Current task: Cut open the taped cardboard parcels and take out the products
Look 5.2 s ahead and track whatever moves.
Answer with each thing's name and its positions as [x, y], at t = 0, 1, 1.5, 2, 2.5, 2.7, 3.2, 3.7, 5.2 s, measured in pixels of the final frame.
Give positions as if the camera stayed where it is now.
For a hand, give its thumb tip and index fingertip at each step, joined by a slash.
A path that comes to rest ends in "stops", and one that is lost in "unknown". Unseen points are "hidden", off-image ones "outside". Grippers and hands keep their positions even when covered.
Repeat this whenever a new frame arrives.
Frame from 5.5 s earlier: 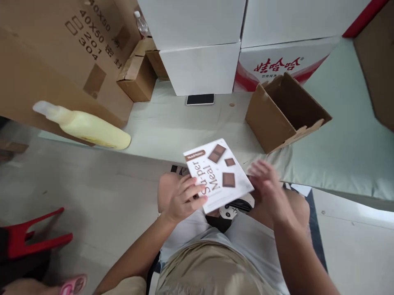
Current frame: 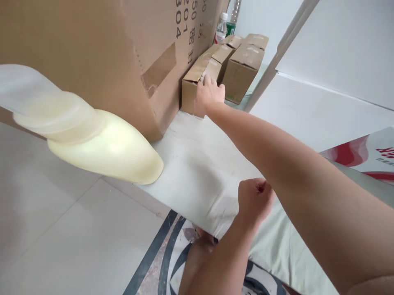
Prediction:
narrow taped cardboard parcel: [199, 85] [328, 232] [344, 238] [384, 265] outside outside outside [391, 276] [348, 249]
left hand: [273, 185]/[258, 197] [364, 233]/[347, 197] [389, 246]/[367, 207] outside/[375, 226] outside/[379, 237] outside/[386, 244] outside/[386, 243] outside/[372, 234] outside/[354, 226]
right hand: [187, 87]/[190, 83] outside outside unknown

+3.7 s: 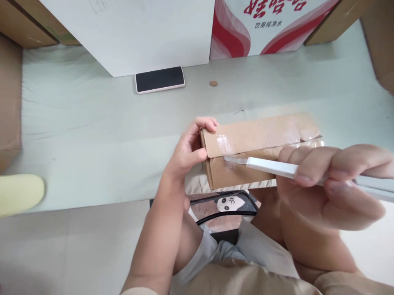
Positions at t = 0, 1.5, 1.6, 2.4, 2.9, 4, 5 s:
narrow taped cardboard parcel: [261, 150] [261, 144] [269, 145] [257, 155] [285, 148] [284, 149] [287, 140]
white and teal product box: hidden [261, 135] [261, 135] [261, 135] [261, 135] [279, 156] [263, 132]
white utility knife: [292, 171] [292, 117] stops
left hand: [218, 155]/[210, 135] [207, 116]/[190, 139] [209, 120]/[205, 141] [179, 134]/[203, 158] [146, 146]/[172, 163] [275, 164]/[284, 167] unknown

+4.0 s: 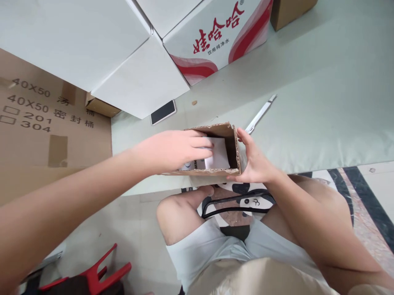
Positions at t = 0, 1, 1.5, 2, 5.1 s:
narrow taped cardboard parcel: [202, 151] [200, 144] [217, 117] [246, 95] [246, 95]
white and teal product box: [208, 155] [184, 142] [182, 181] [180, 220] [285, 11]
left hand: [199, 161]/[207, 162] [173, 150]/[139, 150] unknown
right hand: [225, 181]/[233, 128] [221, 180]/[239, 126] [228, 156]/[264, 109] unknown

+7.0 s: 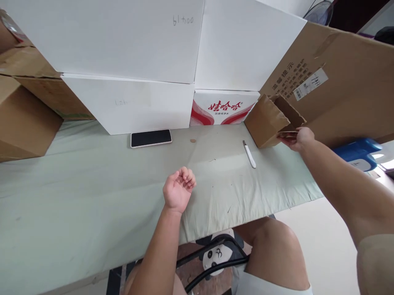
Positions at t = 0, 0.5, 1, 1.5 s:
narrow taped cardboard parcel: [274, 120] [260, 110] [260, 110] hidden
left hand: [181, 170]/[181, 183] [180, 166]/[180, 179] [147, 183]/[150, 200] [75, 209]/[98, 224]
right hand: [293, 123]/[287, 128] [260, 115]/[252, 122] [170, 144]/[171, 146] outside

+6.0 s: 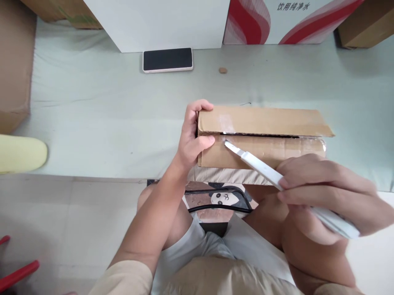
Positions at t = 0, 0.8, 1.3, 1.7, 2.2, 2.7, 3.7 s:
white utility knife: hidden [288, 187] [297, 186] [289, 181] [282, 181] [273, 179] [295, 181]
left hand: [212, 146]/[210, 110] [213, 146]/[210, 110] [210, 142]/[210, 110] [210, 137]/[211, 111] [209, 137]/[210, 112] [208, 134]/[209, 112] [209, 132]/[210, 112]

